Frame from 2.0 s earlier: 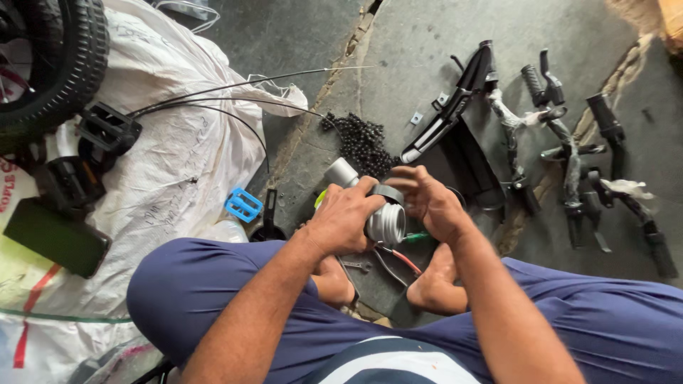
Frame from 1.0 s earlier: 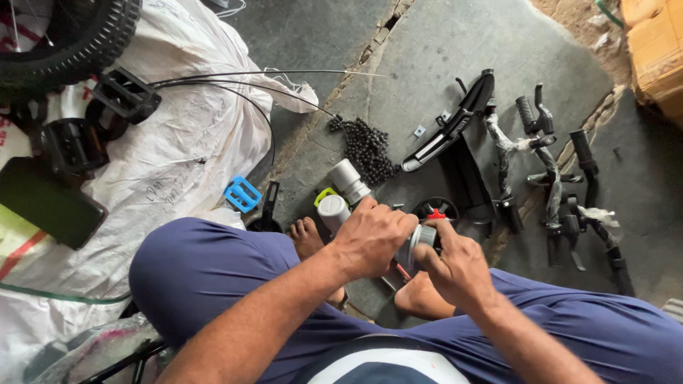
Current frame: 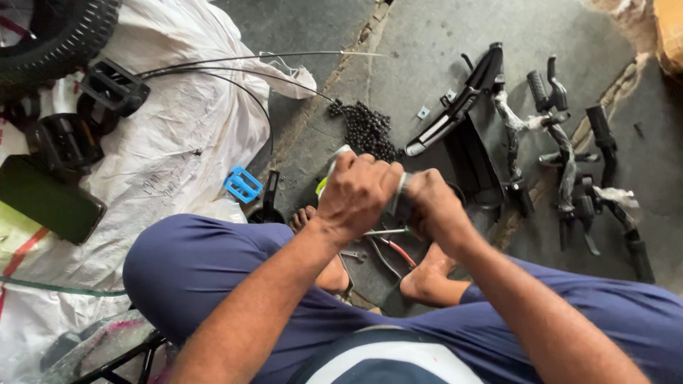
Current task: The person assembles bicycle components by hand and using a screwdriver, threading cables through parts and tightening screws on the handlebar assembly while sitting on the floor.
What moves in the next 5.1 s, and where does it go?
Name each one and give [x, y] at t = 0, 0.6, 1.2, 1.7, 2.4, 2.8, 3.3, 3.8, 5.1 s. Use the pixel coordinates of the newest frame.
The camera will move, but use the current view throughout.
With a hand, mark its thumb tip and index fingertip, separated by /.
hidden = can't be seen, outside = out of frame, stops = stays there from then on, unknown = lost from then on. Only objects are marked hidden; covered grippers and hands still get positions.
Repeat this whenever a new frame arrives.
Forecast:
silver water bottle: [382, 192] [285, 169] [269, 169] stops
black bottle cap with gray rim: [403, 195] [302, 166] [295, 162] stops
small silver bolt: hidden hidden hidden [404, 200] [411, 208] [409, 209] [409, 211] [397, 214] [404, 218]
left hand: [389, 177]/[389, 175] [293, 181]/[285, 152] [350, 157]/[330, 129] [404, 207]/[404, 194] [407, 219]/[410, 205] [407, 219]/[409, 206] [410, 219]/[413, 205] [404, 220]/[403, 210] [396, 220]/[397, 215]
right hand: [408, 181]/[412, 186] [407, 208]/[406, 202] [402, 192]/[402, 191] [413, 207]/[411, 200] [418, 201]/[423, 189] [416, 206]/[416, 193] [414, 200]/[415, 193] [403, 217]/[401, 212] [404, 218]/[402, 208]

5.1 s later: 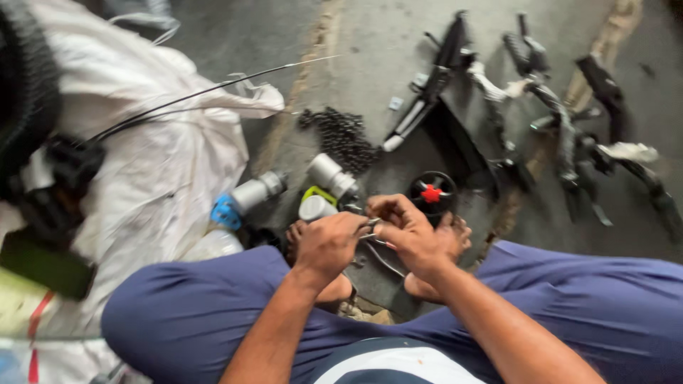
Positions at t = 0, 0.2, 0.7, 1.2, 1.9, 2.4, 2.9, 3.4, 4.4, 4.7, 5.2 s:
small silver bolt: [372, 224] [374, 219] [375, 217] [375, 217] [383, 197] [405, 179] [408, 182] [383, 227] [368, 235] [368, 237] [387, 232]
black plastic clamp holder: hidden hidden hidden hidden hidden hidden [384, 214] [368, 230] [366, 237] [370, 236] [364, 232]
left hand: [363, 228]/[364, 223] [363, 226]/[365, 218] [365, 223]/[364, 216] [366, 224]/[365, 219] [382, 200]/[379, 195] [396, 201]/[374, 193] [378, 210]/[389, 201] [350, 234]/[362, 216] [352, 244]/[362, 224] [355, 245]/[363, 225] [350, 233]/[360, 222]
right hand: [373, 223]/[371, 213] [381, 225]/[378, 212] [382, 222]/[379, 203] [383, 217]/[376, 206] [394, 197]/[390, 195] [413, 181]/[415, 178] [411, 182]/[407, 176] [395, 228]/[391, 215] [377, 243]/[373, 234] [375, 242]/[376, 235] [395, 230]/[392, 225]

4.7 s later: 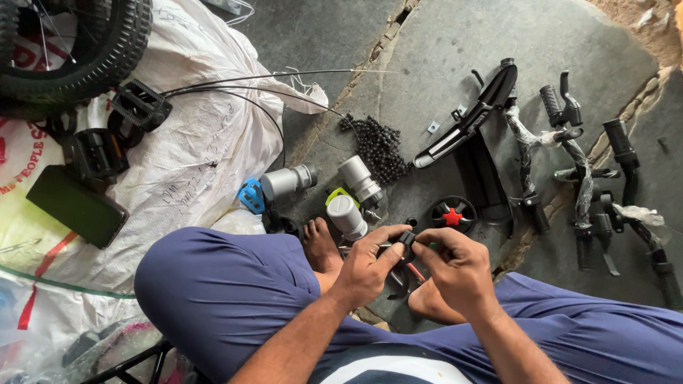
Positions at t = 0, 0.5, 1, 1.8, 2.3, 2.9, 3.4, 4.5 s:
small silver bolt: [412, 243] [432, 243] [417, 236] [409, 255] [380, 226] [393, 231] [405, 235] [408, 240]
black plastic clamp holder: [404, 245] [398, 241] [387, 242] [401, 253] [379, 232] [394, 246] [395, 252] [397, 255]
left hand: [401, 248]/[410, 230] [395, 236]/[404, 228] [413, 247]/[380, 239] [416, 265]/[395, 238] [391, 231]/[400, 225] [384, 224]/[383, 227] [391, 232]/[387, 233] [393, 236]/[390, 238]
right hand: [418, 249]/[420, 243] [440, 242]/[437, 237] [425, 251]/[424, 240] [413, 252]/[427, 235] [445, 238]/[437, 224] [422, 242]/[419, 232] [409, 243]/[412, 235] [423, 254]/[419, 239]

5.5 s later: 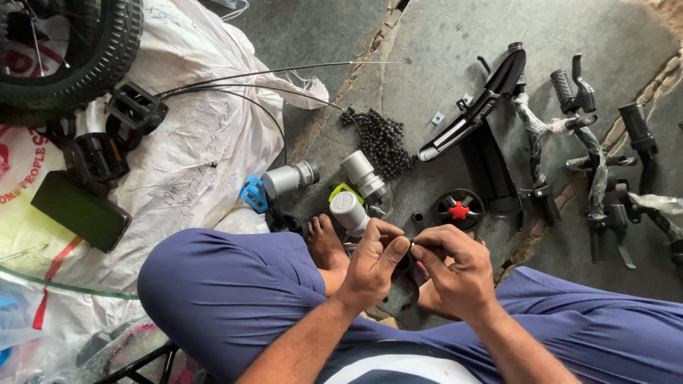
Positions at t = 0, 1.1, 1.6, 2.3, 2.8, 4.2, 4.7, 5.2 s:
small silver bolt: [412, 243] hidden hidden [412, 250] [408, 244] [404, 240] [391, 212] hidden
black plastic clamp holder: [403, 261] [397, 269] [391, 268] [405, 267] [401, 258] [389, 236] [399, 231] [335, 187]
green-handled screwdriver: [413, 241] [413, 241] hidden hidden hidden hidden hidden [402, 249]
left hand: [404, 243]/[401, 239] [395, 245]/[394, 241] [389, 240]/[390, 239] [404, 245]/[405, 247] [397, 236]/[399, 239] [377, 215]/[383, 217] [384, 219]/[401, 209] [351, 183]/[346, 177]
right hand: [415, 251]/[418, 244] [413, 253]/[422, 244] [408, 249]/[416, 246] [418, 254]/[410, 247] [414, 254]/[419, 241] [407, 260]/[410, 242] [410, 251]/[402, 240] [410, 257]/[416, 248]

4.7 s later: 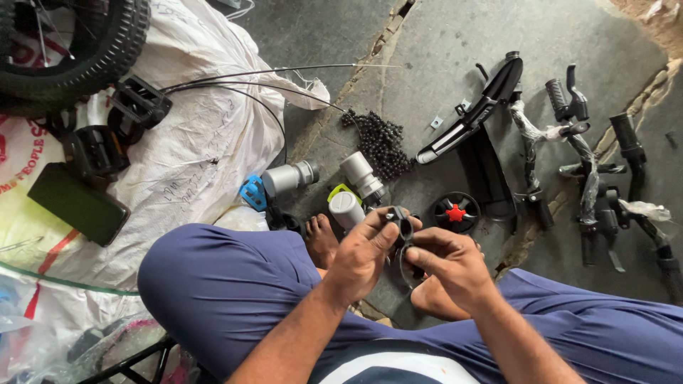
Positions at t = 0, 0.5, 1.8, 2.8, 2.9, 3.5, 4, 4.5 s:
small silver bolt: [396, 214] hidden [375, 200] [378, 204] [379, 206] hidden hidden hidden
black plastic clamp holder: [402, 234] [341, 189] [363, 200] [368, 201] [369, 203] [332, 173] [360, 187] [367, 189]
green-handled screwdriver: hidden [400, 252] [472, 273] [473, 275] [470, 289] [444, 188] [398, 205] [402, 226]
left hand: [389, 221]/[405, 212] [357, 185]/[351, 179] [384, 202]/[361, 187] [382, 207]/[366, 194] [382, 208]/[366, 195] [345, 175]/[333, 160] [366, 189]/[369, 181] [372, 190]/[372, 179]
right hand: [412, 254]/[405, 243] [408, 260]/[414, 252] [517, 314]/[510, 295] [516, 334]/[523, 300] [520, 329]/[507, 303] [448, 228]/[461, 214] [416, 242]/[416, 228] [510, 172]/[507, 170]

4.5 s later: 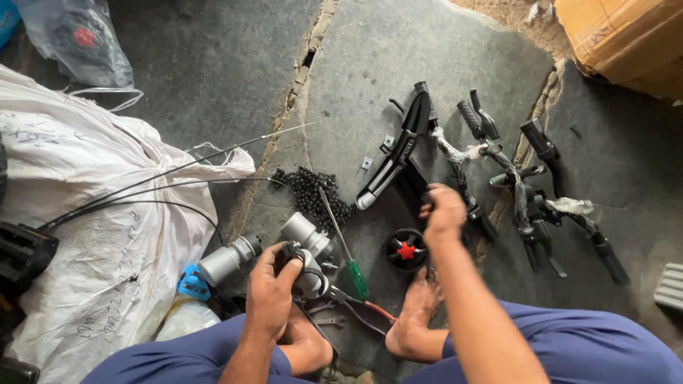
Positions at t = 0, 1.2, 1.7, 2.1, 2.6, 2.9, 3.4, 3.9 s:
black plastic clamp holder: [293, 258] [292, 270] [284, 372] outside outside outside outside outside
black handlebar with plastic wrap and brake levers: [456, 159] [486, 177] [404, 271] outside outside outside outside outside
black mudguard with silver stripe: [400, 151] [400, 144] [375, 183] stops
left hand: [298, 259]/[297, 245] [286, 273]/[297, 252] outside/[283, 346] outside outside outside outside outside
right hand: [435, 190]/[433, 187] [499, 172]/[508, 171] [369, 257]/[381, 239] outside outside outside outside outside

